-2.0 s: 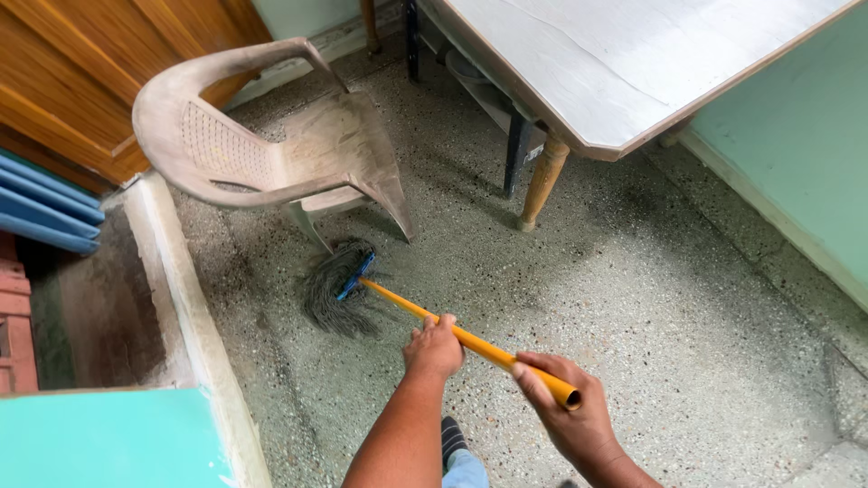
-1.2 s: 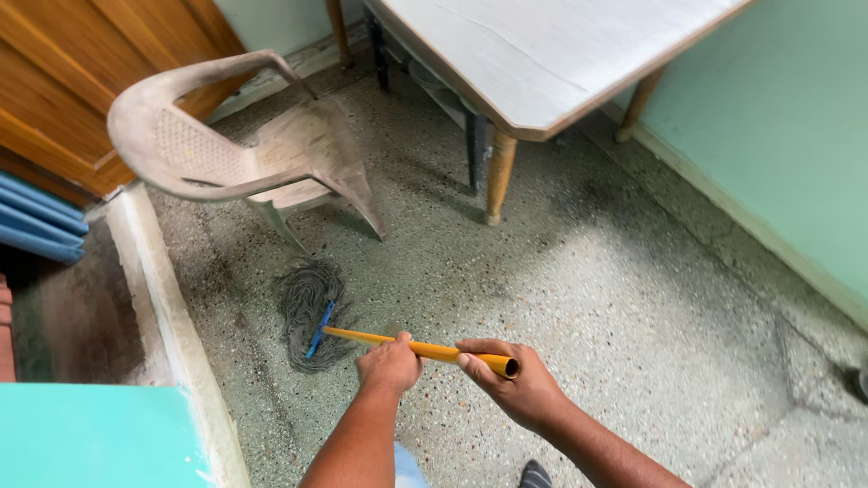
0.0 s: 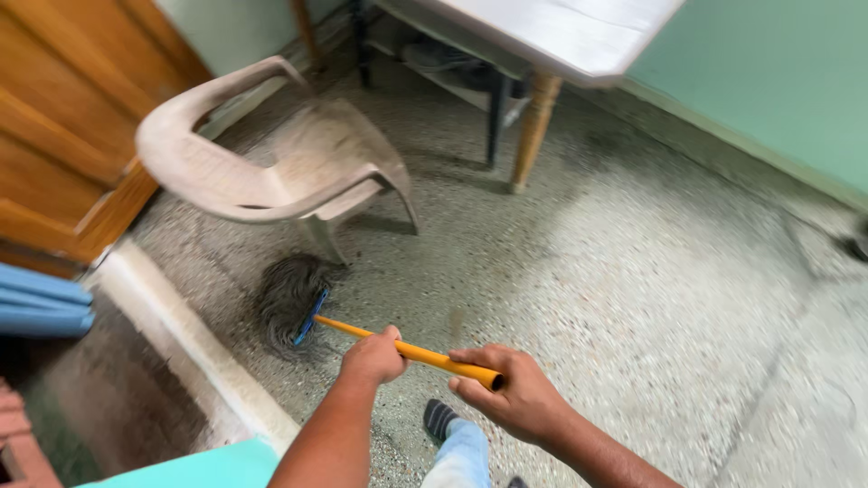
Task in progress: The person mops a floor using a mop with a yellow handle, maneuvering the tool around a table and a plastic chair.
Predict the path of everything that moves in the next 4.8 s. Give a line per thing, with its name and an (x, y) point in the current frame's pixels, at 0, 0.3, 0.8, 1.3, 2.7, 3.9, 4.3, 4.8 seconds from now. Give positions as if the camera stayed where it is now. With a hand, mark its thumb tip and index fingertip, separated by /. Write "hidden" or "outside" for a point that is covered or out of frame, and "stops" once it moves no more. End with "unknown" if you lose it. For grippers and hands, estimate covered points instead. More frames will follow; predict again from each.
string mop with yellow handle: (353, 329) (373, 347) (323, 298) (257, 247) (495, 376) (626, 302) (654, 280) (471, 283)
left hand: (407, 359)/(393, 346) (423, 357)/(405, 342) (368, 318)/(357, 301) (311, 272)/(304, 262) (579, 384)/(550, 369) (686, 324)/(669, 308) (723, 308)/(698, 296) (522, 290)/(507, 283)
right hand: (455, 384)/(452, 358) (472, 370)/(470, 355) (398, 321)/(404, 312) (331, 273)/(335, 265) (705, 367)/(672, 380) outside/(843, 319) outside (608, 238)/(595, 249)

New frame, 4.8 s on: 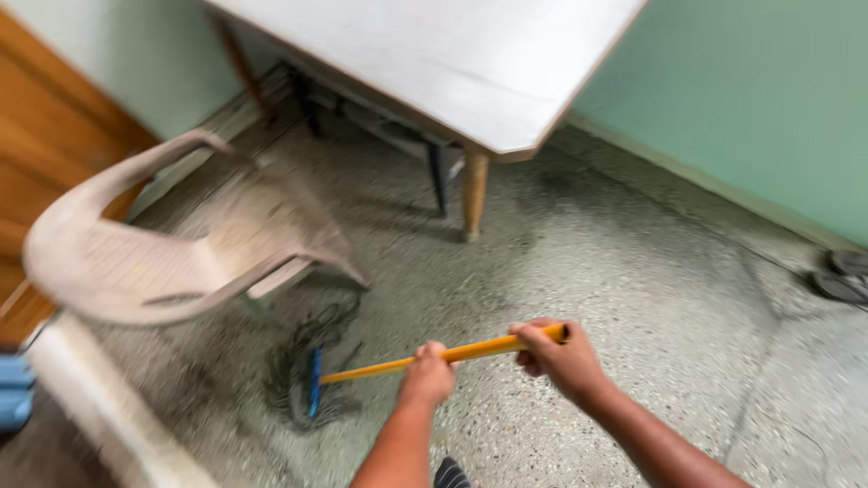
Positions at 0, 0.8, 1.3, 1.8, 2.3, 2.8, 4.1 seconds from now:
string mop with yellow handle: (388, 366) (553, 320) (589, 309) (399, 406) (387, 471) (629, 341) outside
left hand: (454, 362)/(440, 352) (603, 310)/(579, 301) (638, 302)/(608, 287) (458, 369)/(433, 367) (444, 407)/(424, 409) (662, 322)/(633, 314) (495, 452)/(472, 447)
right hand: (523, 324)/(513, 333) (732, 245)/(717, 260) (768, 240)/(750, 257) (514, 327)/(510, 330) (491, 362)/(493, 366) (816, 259)/(801, 273) (577, 425)/(568, 426)

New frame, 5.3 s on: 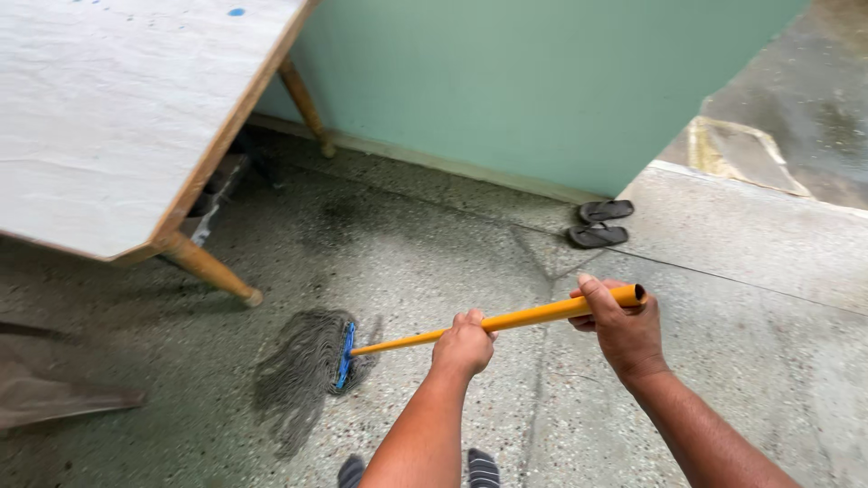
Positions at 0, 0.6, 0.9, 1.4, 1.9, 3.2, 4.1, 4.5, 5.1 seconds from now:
string mop with yellow handle: (414, 340) (259, 353) (227, 374) (421, 372) (471, 332) (429, 221) (373, 174) (316, 152) (438, 154)
left hand: (492, 332)/(478, 325) (339, 352)/(331, 344) (304, 374)/(298, 365) (480, 390)/(474, 377) (526, 373)/(517, 363) (474, 258)/(463, 248) (416, 212)/(408, 204) (355, 190)/(349, 182) (481, 194)/(474, 188)
right hand: (585, 280)/(573, 298) (386, 309)/(383, 324) (325, 355)/(335, 369) (579, 403)/(563, 423) (642, 393)/(616, 403) (534, 223)/(525, 237) (462, 168)/(457, 181) (390, 141)/(386, 154) (547, 130)/(536, 157)

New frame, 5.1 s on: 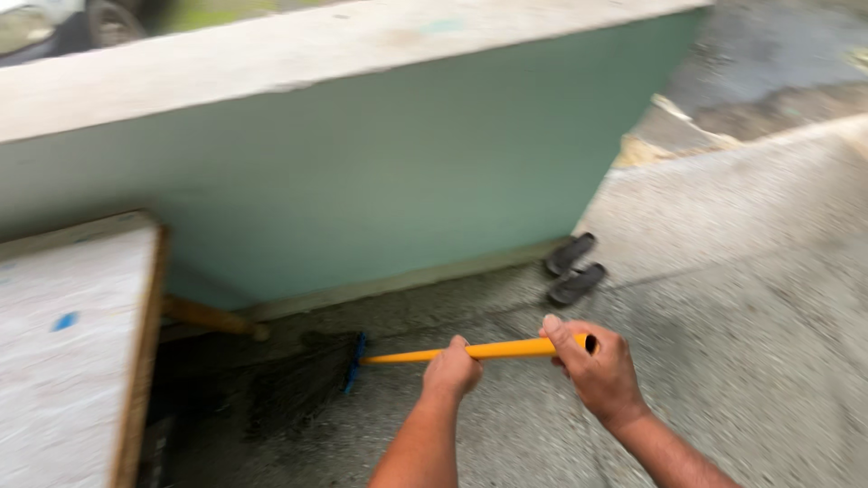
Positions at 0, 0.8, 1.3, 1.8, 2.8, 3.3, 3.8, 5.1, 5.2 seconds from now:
string mop with yellow handle: (412, 357) (301, 441) outside (367, 366) outside (304, 437) (406, 318) (423, 389) (439, 336)
left hand: (477, 357)/(464, 348) (364, 433)/(352, 431) (292, 475)/(275, 479) (440, 352)/(418, 351) (323, 439)/(304, 443) (370, 382)/(346, 385) (466, 277)/(443, 288) (466, 324)/(439, 340) (484, 285)/(458, 299)
right hand: (548, 320)/(542, 344) (399, 410)/(403, 416) (307, 456)/(311, 455) (503, 304)/(496, 307) (342, 405)/(342, 406) (369, 346)/(382, 346) (493, 213)/(497, 230) (495, 251)/(492, 261) (522, 207)/(518, 219)

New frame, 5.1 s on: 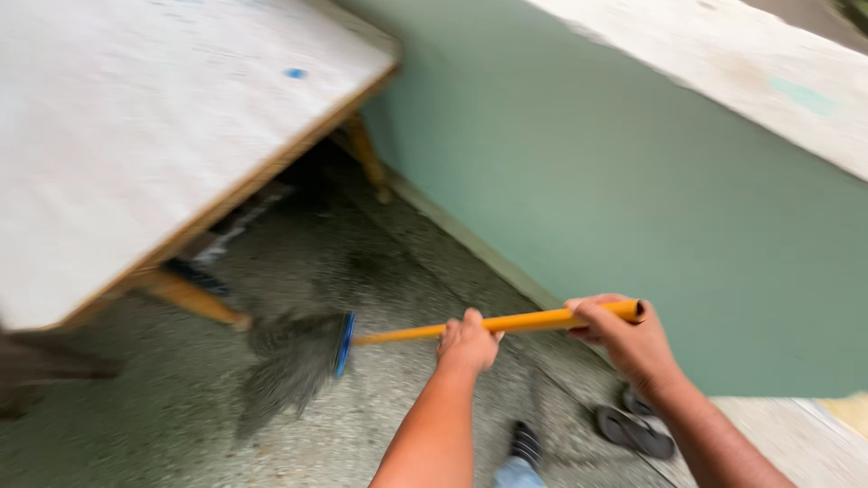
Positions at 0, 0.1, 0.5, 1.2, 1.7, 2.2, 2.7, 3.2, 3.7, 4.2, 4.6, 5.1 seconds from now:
string mop with yellow handle: (423, 332) (473, 317) (537, 321) (261, 461) (349, 455) (601, 391) (474, 453) outside outside outside outside outside
left hand: (501, 335)/(473, 323) (547, 328)/(518, 315) (609, 351)/(582, 334) (345, 440)/(327, 428) (431, 425)/(405, 413) (677, 415)/(640, 390) (551, 451)/(522, 431) outside outside outside outside outside
right hand: (579, 309)/(569, 314) (644, 305)/(630, 310) (734, 352)/(709, 349) (381, 443)/(382, 427) (494, 419)/(488, 413) (846, 433)/(821, 431) (663, 470)/(646, 459) outside outside outside outside outside

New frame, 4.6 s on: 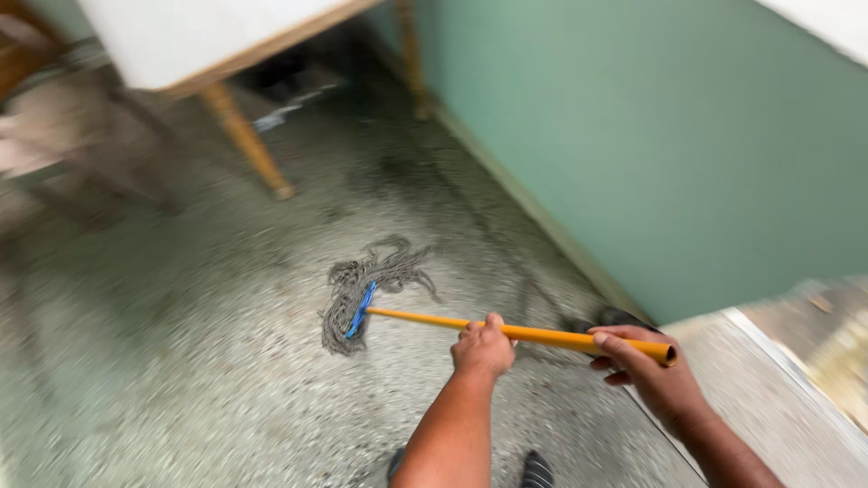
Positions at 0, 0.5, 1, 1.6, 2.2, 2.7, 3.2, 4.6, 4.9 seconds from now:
string mop with yellow handle: (442, 321) (264, 462) (466, 364) (554, 378) outside (456, 459) (643, 428) (300, 442) (434, 348)
left hand: (514, 340)/(494, 327) (342, 429)/(324, 426) (545, 367)/(515, 355) (630, 413)/(602, 390) outside (533, 445)/(504, 427) (721, 468)/(690, 433) (373, 403)/(364, 391) (500, 352)/(492, 335)
right hand: (606, 335)/(593, 332) (382, 406)/(380, 398) (650, 348)/(637, 349) (787, 445)/(757, 435) outside (651, 461)/(634, 447) outside (397, 404)/(403, 406) (582, 346)/(570, 348)

